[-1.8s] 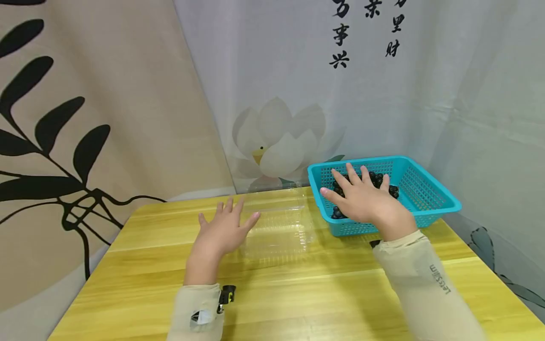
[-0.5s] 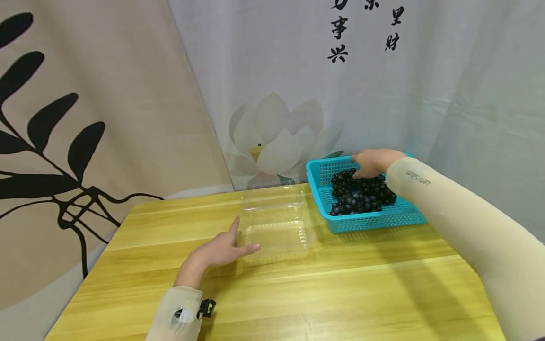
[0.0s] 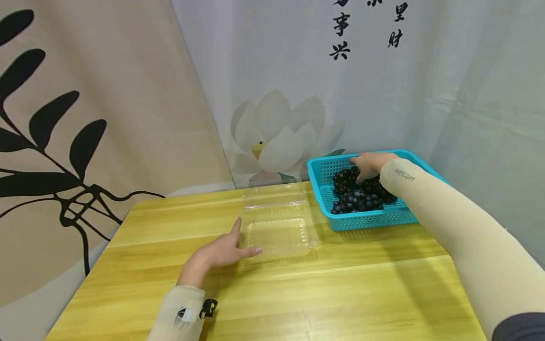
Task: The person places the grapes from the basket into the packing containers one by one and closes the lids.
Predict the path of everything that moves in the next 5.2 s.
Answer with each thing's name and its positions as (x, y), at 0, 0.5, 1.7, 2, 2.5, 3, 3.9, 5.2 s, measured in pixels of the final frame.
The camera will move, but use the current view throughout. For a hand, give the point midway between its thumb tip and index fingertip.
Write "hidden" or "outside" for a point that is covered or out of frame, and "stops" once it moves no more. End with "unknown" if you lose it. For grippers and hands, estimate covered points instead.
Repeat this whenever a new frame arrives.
large bunch of black grapes: (361, 183) (361, 181) (356, 181) (356, 181) (357, 182) (362, 179) (358, 172) (356, 152)
right hand: (347, 171) (353, 173) (354, 179) (355, 180) (354, 176) (353, 170) (348, 159) (341, 135)

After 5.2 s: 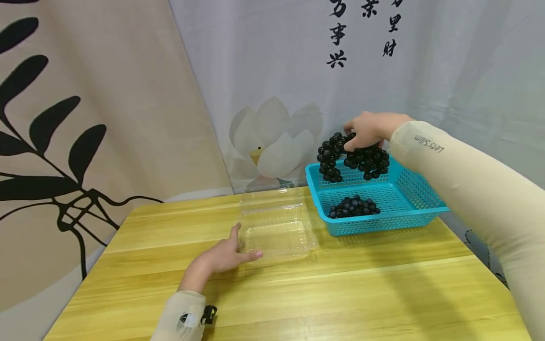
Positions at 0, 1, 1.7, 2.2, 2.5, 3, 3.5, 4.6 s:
large bunch of black grapes: (353, 156) (306, 176) (282, 197) (280, 212) (277, 219) (275, 226) (271, 229) (263, 234)
right hand: (338, 140) (292, 160) (269, 180) (264, 195) (262, 202) (259, 212) (258, 218) (262, 226)

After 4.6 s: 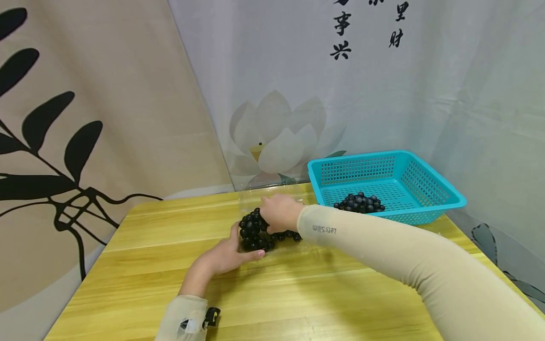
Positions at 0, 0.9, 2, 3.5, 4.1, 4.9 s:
large bunch of black grapes: (265, 232) (270, 228) (268, 228) (271, 229) (274, 226) (274, 224)
right hand: (264, 224) (273, 221) (270, 217) (268, 217) (270, 209) (307, 186)

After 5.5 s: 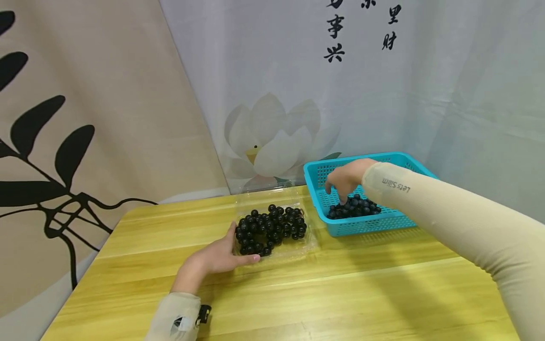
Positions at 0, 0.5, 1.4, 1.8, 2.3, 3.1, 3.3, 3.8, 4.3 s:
small bunch of blue-black grapes: (354, 208) (354, 208) (352, 209) (352, 210) (353, 210) (357, 207) (360, 205) (366, 198) (366, 195)
right hand: (328, 200) (330, 202) (335, 212) (335, 211) (336, 214) (342, 208) (343, 203) (348, 195) (349, 192)

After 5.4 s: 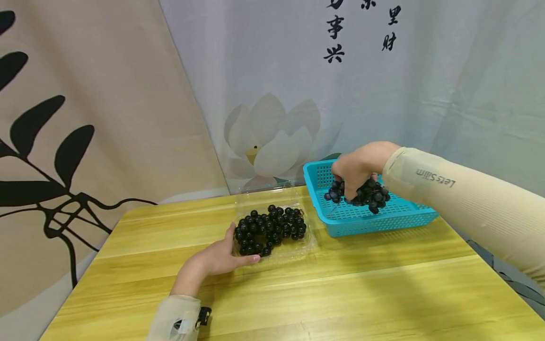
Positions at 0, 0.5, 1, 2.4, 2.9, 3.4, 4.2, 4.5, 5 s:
small bunch of blue-black grapes: (359, 193) (359, 189) (347, 189) (299, 215) (290, 226) (283, 237) (276, 244) (277, 243) (271, 243)
right hand: (340, 190) (338, 185) (328, 188) (279, 214) (274, 226) (267, 238) (260, 245) (260, 239) (269, 239)

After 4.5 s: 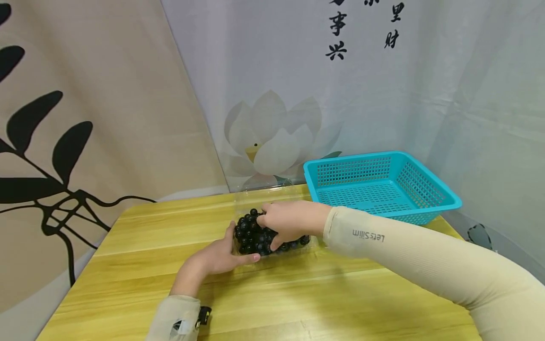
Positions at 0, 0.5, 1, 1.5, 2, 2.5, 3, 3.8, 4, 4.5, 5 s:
small bunch of blue-black grapes: (278, 242) (272, 242) (276, 243) (270, 243) (274, 242) (276, 241) (273, 241) (271, 242) (272, 242) (271, 243) (267, 245)
clear plastic clamshell container: (272, 230) (272, 230) (273, 231) (273, 230) (273, 230) (272, 229) (273, 229) (272, 229) (272, 229) (269, 230) (262, 234)
left hand: (241, 236) (241, 236) (241, 236) (241, 237) (241, 236) (241, 236) (241, 236) (241, 236) (241, 236) (238, 240) (228, 244)
right hand: (261, 238) (270, 238) (277, 241) (273, 245) (277, 237) (294, 242) (292, 239) (290, 242) (290, 243) (291, 245) (276, 215)

